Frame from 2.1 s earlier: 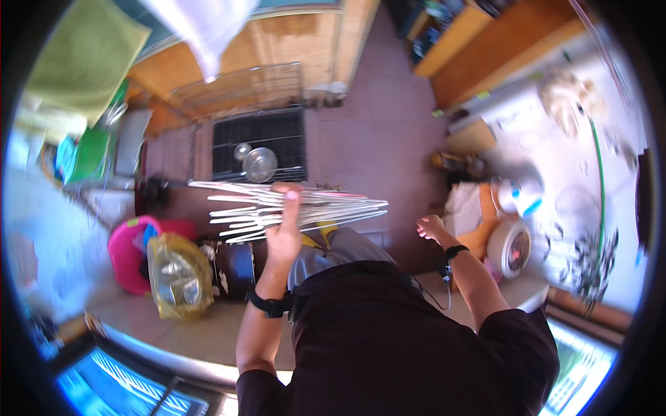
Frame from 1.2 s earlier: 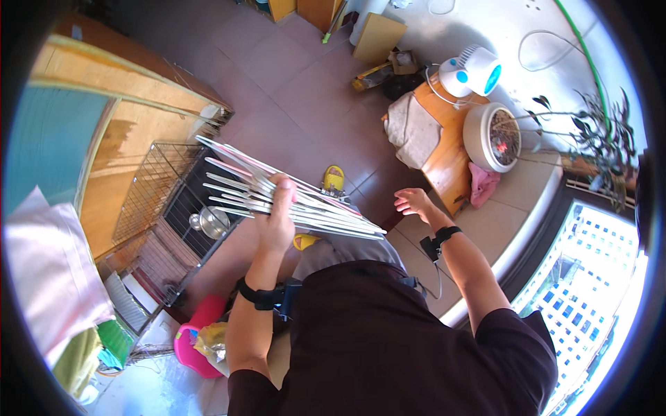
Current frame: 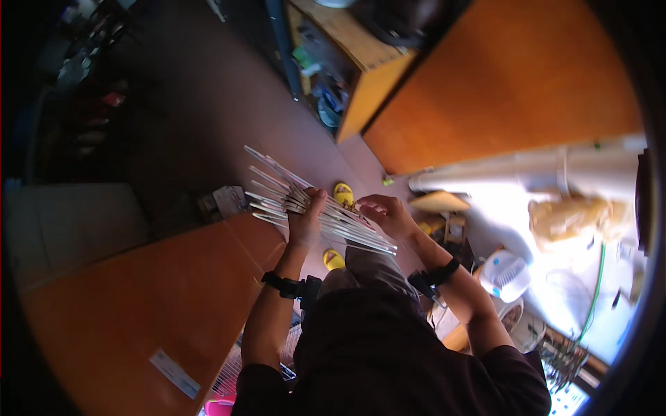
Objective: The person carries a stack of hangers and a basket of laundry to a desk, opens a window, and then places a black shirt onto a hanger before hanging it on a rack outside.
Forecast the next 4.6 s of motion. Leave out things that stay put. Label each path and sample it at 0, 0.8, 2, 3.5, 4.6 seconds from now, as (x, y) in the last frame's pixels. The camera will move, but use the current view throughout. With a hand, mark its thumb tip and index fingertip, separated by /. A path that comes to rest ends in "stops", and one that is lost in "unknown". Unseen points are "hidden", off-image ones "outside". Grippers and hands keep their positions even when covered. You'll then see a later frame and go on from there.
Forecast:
bunch of white wire hangers: (315, 211) (165, 54) outside outside (116, 3)
left hand: (319, 190)/(318, 202) (172, 37)/(175, 42) outside outside outside
right hand: (365, 211)/(361, 205) (225, 43)/(227, 44) outside outside outside

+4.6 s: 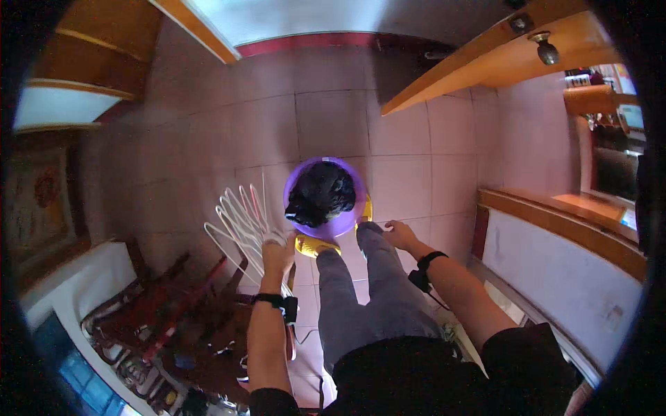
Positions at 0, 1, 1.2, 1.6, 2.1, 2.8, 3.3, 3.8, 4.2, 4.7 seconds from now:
bunch of white wire hangers: (250, 237) (244, 211) (244, 211) (249, 208) (232, 218) (185, 224) (164, 227) (142, 211) (135, 222) (125, 248)
purple basket of dark laundry: (325, 198) (325, 197) (324, 197) (326, 196) (314, 182) (249, 160) (203, 148) (168, 136) (143, 151) (129, 187)
left hand: (295, 234)/(284, 243) (281, 206)/(276, 212) (281, 207)/(273, 214) (286, 205)/(276, 214) (273, 204)/(264, 213) (211, 191)/(206, 200) (174, 188)/(173, 194) (148, 176)/(150, 184) (143, 194)/(146, 199) (114, 227)/(126, 230)
right hand: (382, 233)/(388, 225) (361, 187)/(367, 179) (359, 192)/(358, 190) (360, 190)/(359, 189) (353, 163)/(353, 162) (279, 122)/(282, 115) (216, 109)/(219, 102) (167, 98)/(168, 96) (134, 113)/(134, 112) (126, 151)/(124, 152)

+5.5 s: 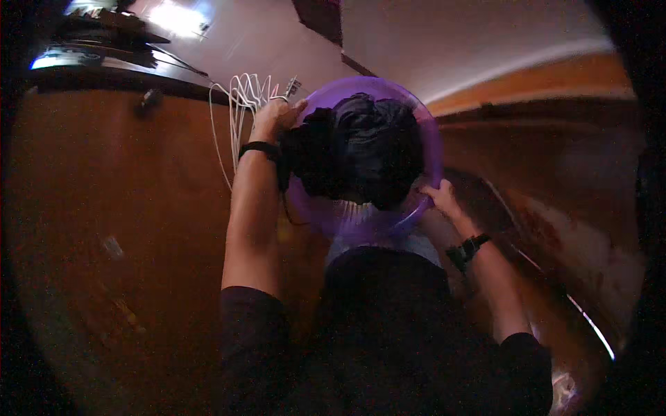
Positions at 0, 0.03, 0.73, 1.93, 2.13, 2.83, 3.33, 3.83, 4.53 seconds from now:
bunch of white wire hangers: (241, 116) (237, 121) (254, 150) (173, 40) (158, 53) (156, 60) (164, 49) (186, 62) (210, 62)
purple basket of dark laundry: (362, 159) (360, 164) (411, 183) outside outside (155, 27) (159, 26) (169, 32) (187, 40)
left hand: (297, 107)/(277, 118) (300, 107)/(280, 120) (324, 97)/(301, 107) (187, 19)/(188, 30) (167, 35)/(168, 42) (154, 59)/(158, 59) (157, 56)/(161, 54) (186, 61)/(188, 61) (212, 60)/(214, 61)
right hand: (418, 195)/(420, 185) (420, 197)/(422, 188) (473, 179)/(470, 174) outside outside (157, 18)/(160, 17) (163, 19)/(166, 18) (185, 24)/(187, 24) (204, 33)/(206, 33)

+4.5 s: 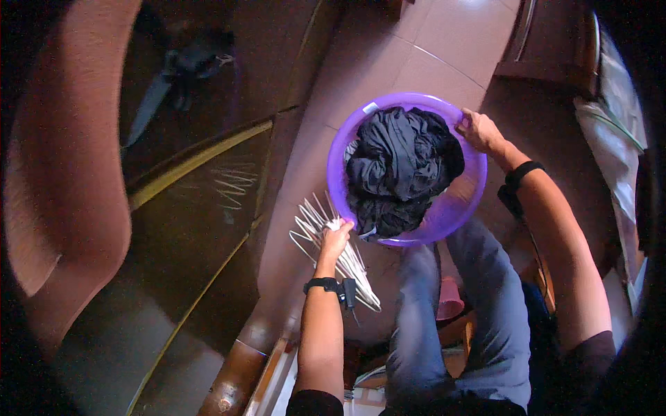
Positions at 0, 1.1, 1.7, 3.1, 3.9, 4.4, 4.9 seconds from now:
bunch of white wire hangers: (333, 250) (307, 279) (274, 269) (348, 258) (339, 165) (357, 124) (396, 69)
purple basket of dark laundry: (406, 168) (413, 193) (349, 128) stops
left hand: (350, 223)/(350, 224) (333, 268)/(329, 256) (302, 298)/(307, 298) (379, 248)/(368, 248) (404, 160)/(399, 163) (439, 93)/(440, 104) (459, 47)/(456, 56)
right hand: (456, 125)/(461, 116) (473, 176)/(482, 151) (482, 154)/(483, 149) outside unknown

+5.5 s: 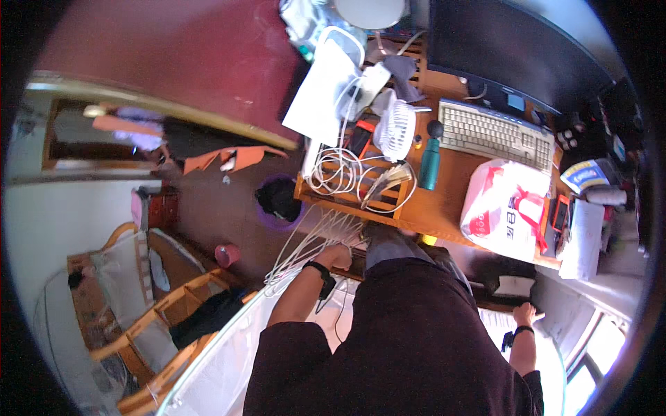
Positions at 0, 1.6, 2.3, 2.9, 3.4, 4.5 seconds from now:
bunch of white wire hangers: (312, 244) (298, 285) (311, 259) (311, 243) stops
white paper sheets: (583, 240) (583, 240) (596, 238) (533, 153) (501, 115) (534, 137)
left hand: (347, 269)/(345, 266) (337, 293)/(333, 292) (343, 281)/(336, 278) (327, 265)/(322, 260) (317, 269)/(315, 266) (320, 272)/(308, 264)
right hand: (518, 310)/(521, 310) (565, 260)/(562, 263) (592, 266)/(593, 270) (526, 162)/(529, 157) (476, 136)/(477, 123) (526, 210)/(529, 208)

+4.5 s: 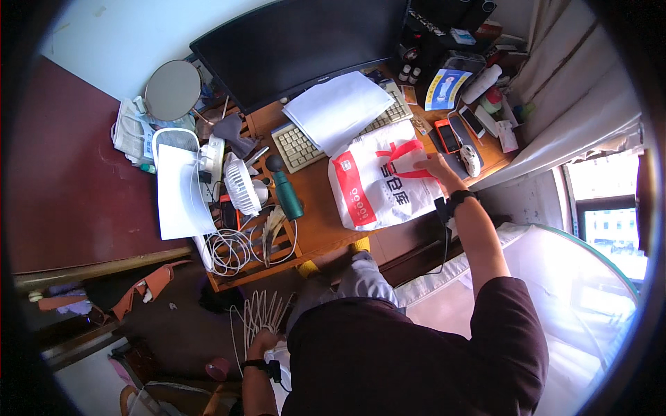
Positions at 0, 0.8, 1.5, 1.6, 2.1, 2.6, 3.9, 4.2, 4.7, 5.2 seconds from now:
bunch of white wire hangers: (261, 324) (268, 317) (271, 323) (272, 318) (276, 314) (282, 313) (277, 307) (285, 302) (280, 311) (284, 319)
white and red tote bag: (383, 179) (344, 115) (338, 122) stops
blue and yellow booklet: (446, 89) (446, 89) (438, 89) (442, 92) (427, 87) (399, 59) (383, 65) stops
phone in orange case: (447, 136) (447, 136) (447, 136) (447, 136) (447, 136) (447, 136) (447, 136) (439, 135) (421, 119) (411, 115)
left hand: (284, 340)/(271, 341) (290, 330)/(282, 328) (298, 338)/(284, 336) (301, 332)/(286, 333) (303, 327)/(287, 329) (311, 324)/(296, 331) (300, 332)/(291, 331) (304, 323)/(292, 320) (302, 330)/(300, 330) (304, 333)/(304, 334)
right hand: (414, 166)/(417, 162) (347, 79)/(345, 67) (438, 82)/(432, 69) (443, 84)/(437, 73) (429, 66)/(431, 67) (374, 46)/(378, 48) (435, 141)/(437, 131) (438, 152)/(444, 135) (418, 129)/(430, 117) (403, 130)/(421, 106)

